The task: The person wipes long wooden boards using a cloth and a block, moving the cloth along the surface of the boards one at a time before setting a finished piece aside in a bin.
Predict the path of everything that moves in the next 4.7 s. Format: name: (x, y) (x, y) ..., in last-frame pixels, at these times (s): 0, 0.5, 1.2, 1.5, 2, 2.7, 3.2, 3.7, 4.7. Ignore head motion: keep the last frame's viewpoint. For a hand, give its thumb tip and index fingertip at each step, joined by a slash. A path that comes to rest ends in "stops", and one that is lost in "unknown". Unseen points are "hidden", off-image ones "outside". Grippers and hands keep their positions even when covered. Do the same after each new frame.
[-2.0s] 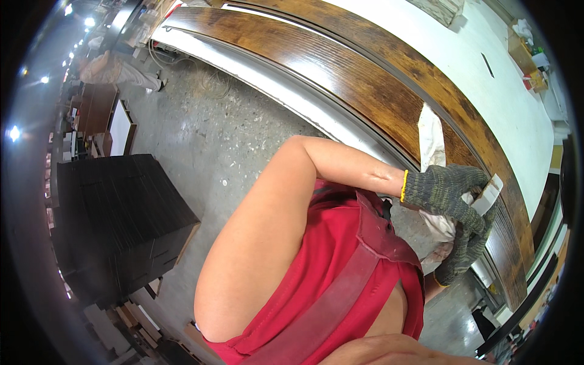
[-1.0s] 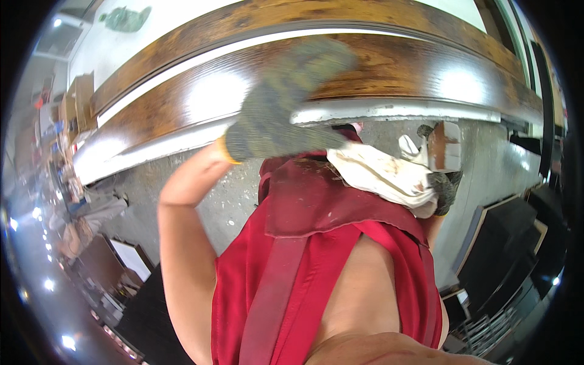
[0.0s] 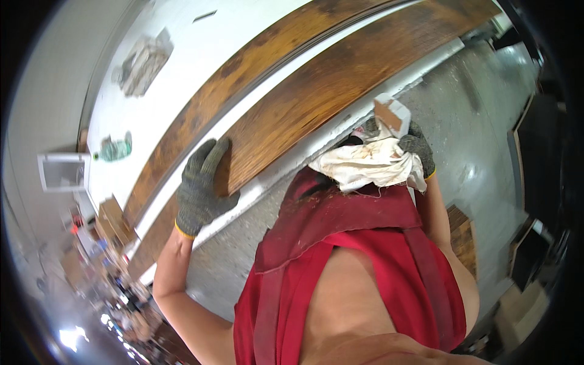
stained white cloth: (370, 164) (364, 162) (372, 159) (369, 162) (378, 159) (402, 130) (390, 153) (391, 137) outside
white and brown sanding block: (391, 115) (383, 115) (391, 120) (394, 127) (408, 121) (431, 101) (415, 116) (433, 105) hidden
long brown wooden board: (287, 114) (280, 81) (263, 46) (271, 44) (265, 61) (252, 69) (265, 58) (262, 49) (216, 87)
left hand: (232, 191)/(225, 141) (194, 194)/(200, 155) (185, 104)/(188, 100) (203, 88)/(206, 86) (216, 91)/(197, 70) (231, 111)/(231, 67) (228, 110)/(217, 73) (225, 108)/(200, 71) (255, 178)/(225, 127)
right hand: (397, 142)/(388, 116) (388, 140)/(376, 117) (398, 144)/(381, 126) (395, 149)/(385, 136) (395, 158)/(395, 144) (405, 112)/(404, 96) (402, 166)/(401, 148) (423, 129)/(423, 115) unknown

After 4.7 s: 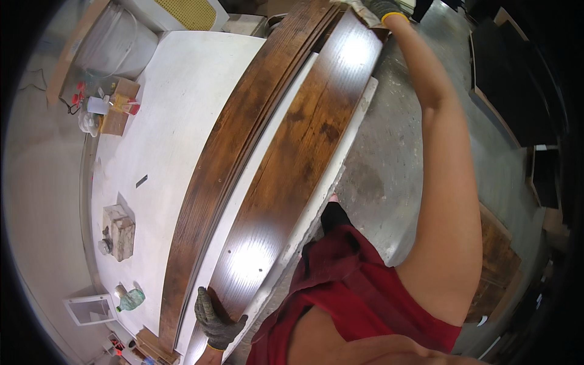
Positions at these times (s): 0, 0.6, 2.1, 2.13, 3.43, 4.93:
stained white cloth: (361, 10) (308, 76) (199, 348) (199, 349) (196, 358) (193, 352)
white and brown sanding block: hidden hidden (208, 213) (208, 210) (185, 317) outside
left hand: (245, 315)/(205, 294) (249, 310)/(211, 286) (192, 354)/(185, 356) (193, 355)/(185, 356) outside/(189, 364) outside
right hand: outside (299, 68)/(294, 29) (219, 231)/(217, 202) (220, 228)/(219, 199) (198, 325)/(185, 314) outside

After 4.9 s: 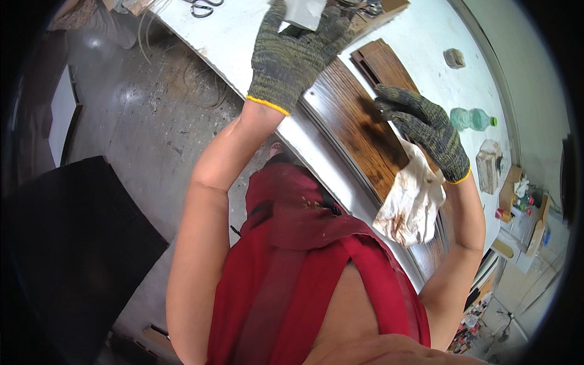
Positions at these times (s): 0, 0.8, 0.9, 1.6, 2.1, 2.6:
white and brown sanding block: (304, 11) (268, 9) (275, 10) (292, 27) (299, 34) (298, 34)
brown-stained bottle: hidden (335, 11) (335, 9) (418, 55) stops
left hand: (280, 10)/(322, 7) (243, 14)/(275, 14) (253, 15)/(282, 15) (295, 42)/(283, 24) (300, 52)/(292, 24) (302, 49)/(287, 26)
right hand: (396, 115)/(382, 93) (337, 3)/outside (338, 2)/outside (431, 50)/(443, 44) (384, 4)/outside (385, 8)/(385, 4)

